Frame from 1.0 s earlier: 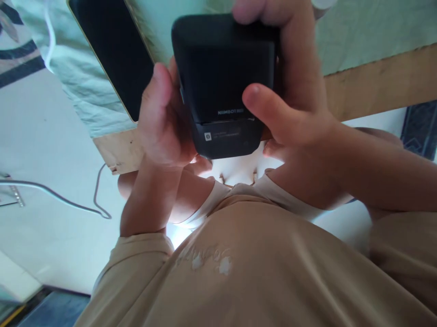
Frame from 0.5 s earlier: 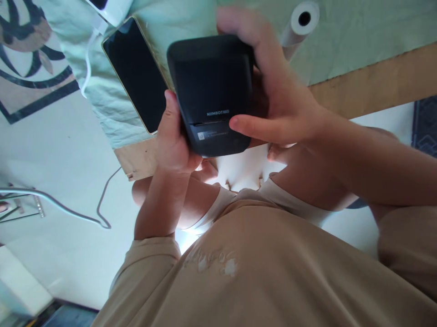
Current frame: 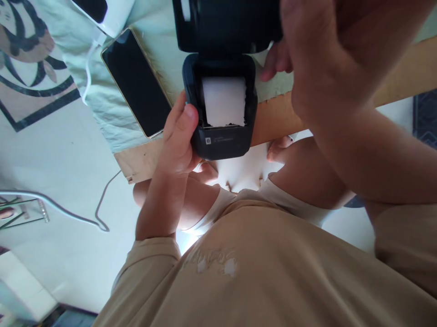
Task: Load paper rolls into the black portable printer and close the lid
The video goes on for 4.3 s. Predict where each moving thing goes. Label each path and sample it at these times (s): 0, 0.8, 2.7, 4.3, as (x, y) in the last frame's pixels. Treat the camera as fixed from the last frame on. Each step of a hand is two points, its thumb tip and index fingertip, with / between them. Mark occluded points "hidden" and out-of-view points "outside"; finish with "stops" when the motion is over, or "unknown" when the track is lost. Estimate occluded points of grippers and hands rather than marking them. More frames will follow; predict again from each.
black portable printer: (220, 102) (219, 102) (209, 97) (212, 105)
white paper roll with wide core: (224, 100) (220, 100) outside outside
white paper roll with narrow core: (286, 29) (286, 29) (286, 29) (222, 80)
left hand: (194, 97)/(204, 95) (192, 97)/(203, 96) (165, 85)/(201, 89) (202, 99)/(200, 92)

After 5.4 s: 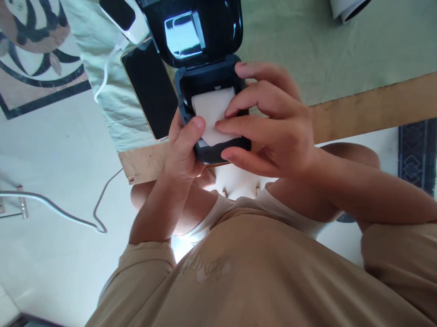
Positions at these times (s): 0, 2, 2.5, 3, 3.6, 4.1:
black portable printer: hidden hidden (223, 113) (224, 112) (221, 112) (240, 122)
white paper roll with narrow core: (213, 114) hidden (229, 152) (227, 150) (224, 151) (244, 123)

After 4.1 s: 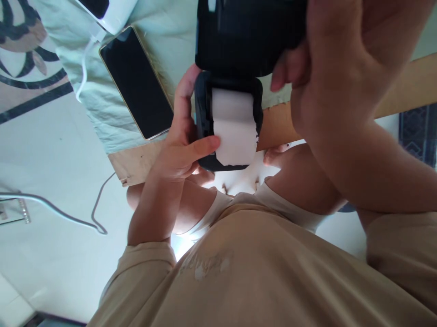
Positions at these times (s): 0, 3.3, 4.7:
black portable printer: (229, 116) (221, 111) (223, 112)
white paper roll with wide core: hidden outside (245, 80)
white paper roll with narrow core: (234, 118) (281, 37) (281, 37)
left hand: (219, 136)/(199, 66) (207, 119)/(192, 65) (208, 122)/(191, 65)

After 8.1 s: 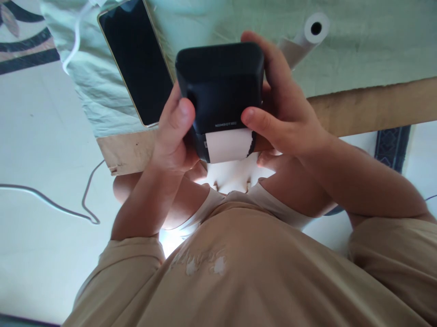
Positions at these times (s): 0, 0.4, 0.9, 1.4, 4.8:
black portable printer: (221, 100) (221, 94) (217, 95) (218, 99) (237, 108)
white paper roll with wide core: (229, 144) (225, 139) (219, 139) (219, 143) hidden
right hand: (239, 114)/(231, 43) (245, 105)/(238, 40) (248, 108)/(231, 38) (236, 129)/(230, 40) unknown

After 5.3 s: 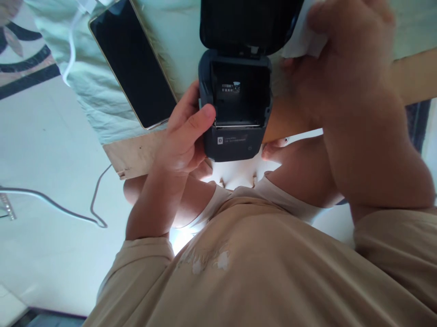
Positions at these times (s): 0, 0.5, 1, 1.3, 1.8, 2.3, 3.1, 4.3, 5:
black portable printer: (236, 102) (236, 96) (233, 102) (230, 100) (225, 100) (221, 97) (227, 92) (227, 98) (225, 94)
white paper roll with narrow core: (305, 33) (303, 55) (234, 92) (231, 99) (228, 105) (227, 109) (233, 131) (233, 142) (228, 135)
left hand: (218, 97)/(226, 86) (220, 91)/(222, 83) (216, 100)/(217, 91) (214, 97)/(216, 88) (227, 128)/(198, 63) (214, 149)/(179, 56) (225, 130)/(187, 53) (198, 60)/(186, 21) (193, 91)/(195, 65)
right hand: (309, 11)/(285, 2) (289, 82)/(269, 104) (244, 102)/(243, 102) (240, 112)/(228, 113) (236, 125)/(229, 107) (237, 136)/(235, 72) (258, 122)/(238, 67) (254, 138)/(235, 33) (259, 115)/(237, 36)

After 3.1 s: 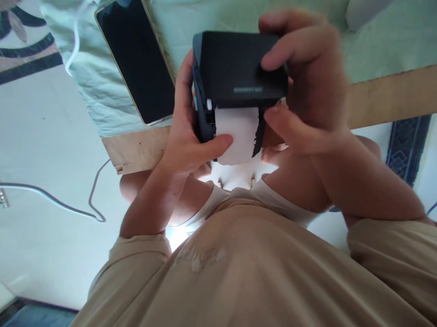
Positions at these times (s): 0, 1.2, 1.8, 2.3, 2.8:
white paper roll with narrow core: (236, 132) (236, 144) (231, 136) (226, 137) (230, 121)
left hand: (229, 130)/(195, 50) (207, 59)/(196, 19) (198, 90)/(202, 64) (192, 92)/(196, 58) (202, 80)/(213, 50)
right hand: (263, 124)/(247, 67) (258, 140)/(246, 33) (264, 118)/(247, 37) (259, 145)/(258, 20) unknown

